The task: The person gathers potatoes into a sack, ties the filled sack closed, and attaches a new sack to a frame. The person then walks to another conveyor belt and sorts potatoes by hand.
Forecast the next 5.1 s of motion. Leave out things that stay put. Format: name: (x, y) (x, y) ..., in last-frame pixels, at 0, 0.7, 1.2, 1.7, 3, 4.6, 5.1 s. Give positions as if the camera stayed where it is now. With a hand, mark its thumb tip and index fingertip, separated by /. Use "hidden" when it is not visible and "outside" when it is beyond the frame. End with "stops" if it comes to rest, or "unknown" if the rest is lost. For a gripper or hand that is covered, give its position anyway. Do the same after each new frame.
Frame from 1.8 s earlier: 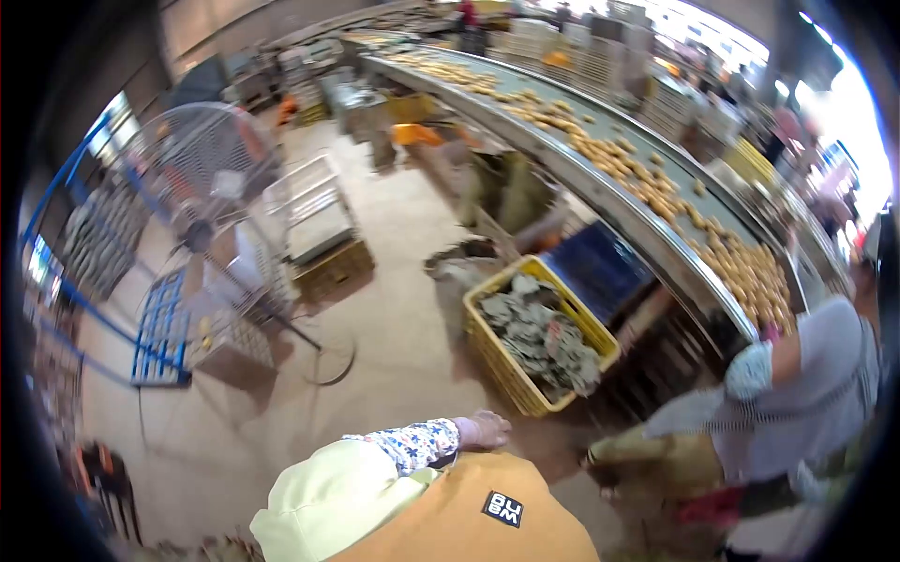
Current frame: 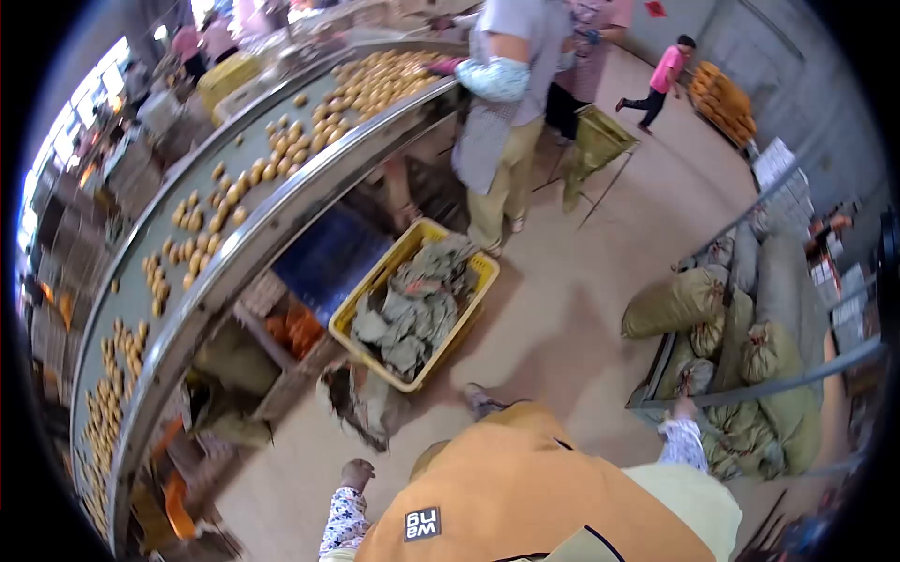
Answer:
left hand: (370, 469)/(372, 469) (542, 290)/(539, 295) (628, 190)/(621, 195) (636, 154)/(626, 155) (598, 41)/(594, 44) (503, 27)/(500, 32) (491, 22)/(490, 29)
right hand: (677, 401)/(680, 406) (658, 243)/(652, 241) (698, 264)/(696, 266) (708, 170)/(704, 172) (584, 29)/(576, 27) (452, 9)/(451, 6) (454, 8)/(452, 7)

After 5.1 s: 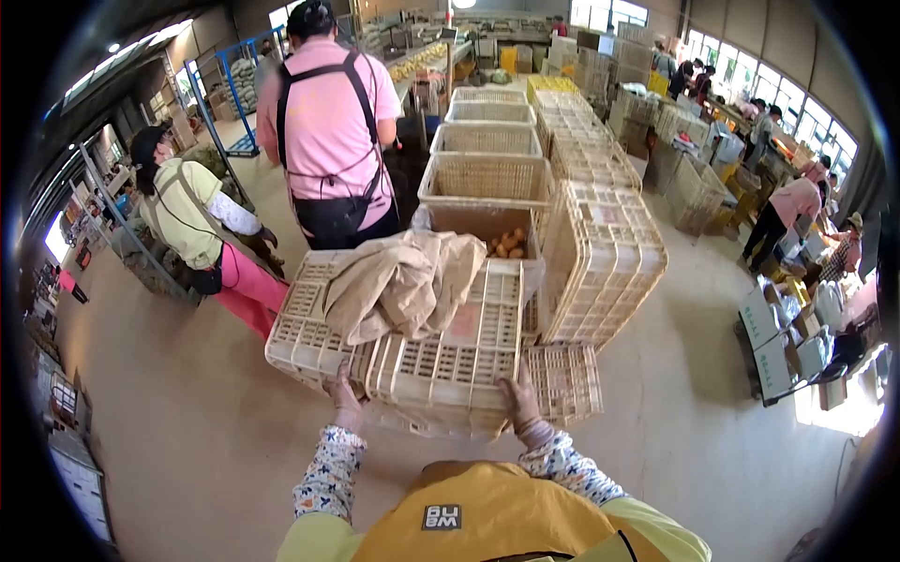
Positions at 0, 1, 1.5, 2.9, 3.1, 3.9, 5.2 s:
left hand: (339, 364)/(343, 361) (389, 434)/(387, 434) (548, 437)/(542, 443) (629, 239)/(627, 245) (606, 236)/(604, 240) (577, 132)/(576, 137) (531, 99)/(531, 101)
right hand: (499, 385)/(503, 376) (589, 405)/(580, 402) (706, 449)/(699, 448) (683, 183)/(680, 183) (653, 164)/(650, 164) (615, 124)/(614, 127) (542, 75)/(542, 77)

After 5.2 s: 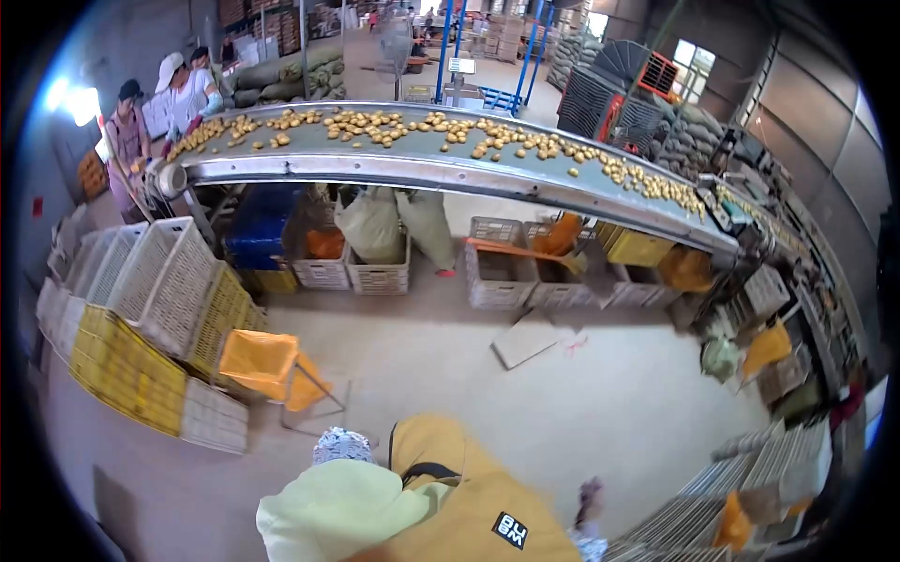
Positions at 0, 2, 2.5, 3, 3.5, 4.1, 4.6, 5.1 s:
pale green woven sack: (720, 357) (720, 357) (720, 357) (723, 357) (748, 338) (724, 357) (741, 353) (747, 290)
left hand: (395, 446)/(391, 447) (744, 346)/(740, 349) (764, 356)/(759, 354) (740, 367)/(733, 364) (759, 338)/(756, 337) (737, 359)/(728, 354) (743, 355)/(742, 357) (756, 272)/(755, 268)
right hand: (594, 485)/(591, 483) (777, 405)/(775, 406) (771, 425)/(771, 428) (778, 429)/(779, 432) (774, 420)/(774, 422) (775, 324)/(774, 319) (789, 336)/(791, 331) (781, 325)/(784, 321)

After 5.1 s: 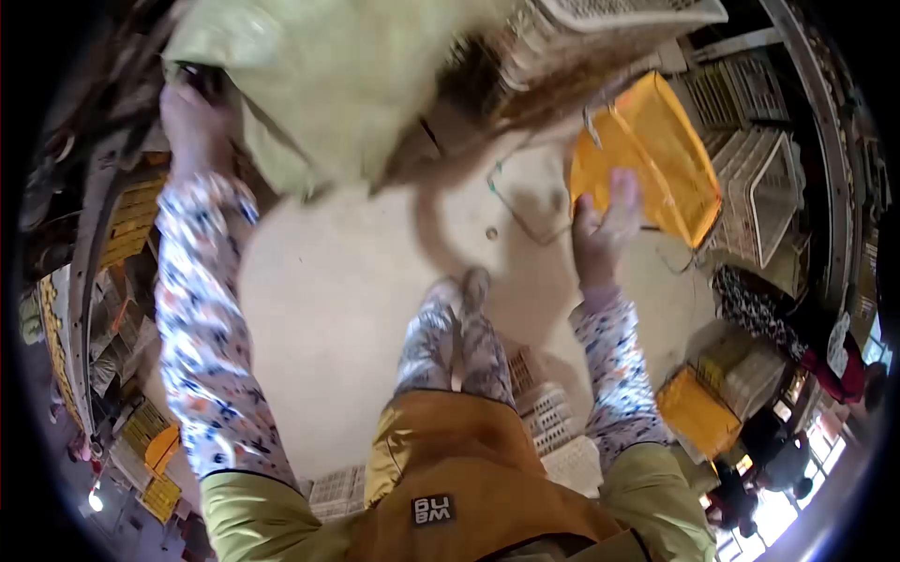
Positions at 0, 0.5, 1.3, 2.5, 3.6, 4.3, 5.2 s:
pale green woven sack: (330, 77) (354, 65) (388, 49) (388, 49) (388, 49) hidden hidden
round brown potato: (491, 233) (491, 233) (547, 288) (634, 481) (837, 296) hidden hidden
left hand: (209, 85)/(196, 73) (408, 260)/(394, 241) (534, 149)/(532, 140) (549, 345)/(557, 310) (678, 185)/(662, 183) (776, 105)/(767, 98) (818, 76)/(816, 74)
right hand: (584, 200)/(614, 177) (489, 277)/(498, 261) (560, 300)/(552, 272) (653, 474)/(650, 463) (842, 307)/(838, 282) (833, 213)/(832, 207) (832, 124)/(826, 123)

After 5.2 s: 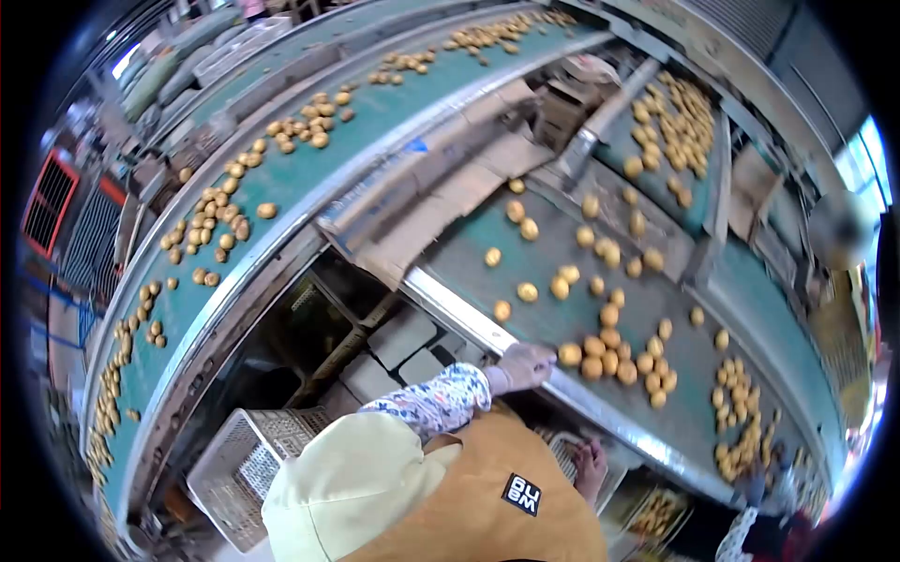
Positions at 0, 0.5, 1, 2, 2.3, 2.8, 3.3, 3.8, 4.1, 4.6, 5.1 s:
small yellow potato: hidden hidden hidden hidden hidden hidden (498, 208) (352, 90) hidden hidden hidden
left hand: (549, 371)/(550, 363) (545, 346)/(551, 339) (561, 308)/(564, 304) (512, 230)/(519, 224) (533, 224)/(541, 234) (473, 171)/(469, 165) (491, 201)/(495, 202) (378, 125)/(382, 122) (487, 207)/(488, 187) (484, 195)/(488, 185) (475, 165)/(477, 162)
right hand: (587, 446)/(587, 438) (615, 345)/(619, 334) (649, 307)/(660, 301) (572, 253)/(576, 246) (543, 235)/(549, 226) (530, 238)/(536, 233) (495, 211)/(501, 207) (552, 231)/(566, 225) (510, 214)/(520, 202) (535, 196)/(546, 185) (503, 168)/(502, 162)

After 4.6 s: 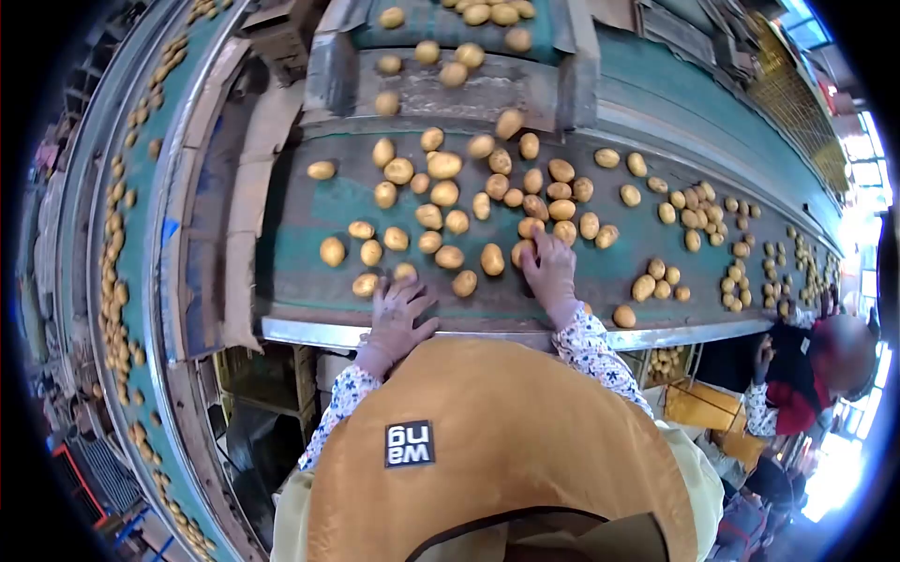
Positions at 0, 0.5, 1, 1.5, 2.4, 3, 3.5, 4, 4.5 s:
left hand: (428, 317)/(422, 290) (376, 260)/(375, 247) (367, 232)/(375, 225) (333, 217)/(351, 218) (194, 179)/(212, 159) (285, 225)/(286, 211) (273, 207)/(273, 194) (168, 180)/(185, 165) (264, 215)/(269, 203)
right hand: (515, 262)/(526, 231) (421, 214)/(413, 199) (511, 210)/(519, 206) (455, 220)/(459, 209) (356, 213)/(368, 185) (340, 168)/(349, 152) (318, 170)/(323, 159) (315, 183)/(325, 165) (272, 189)/(268, 173)

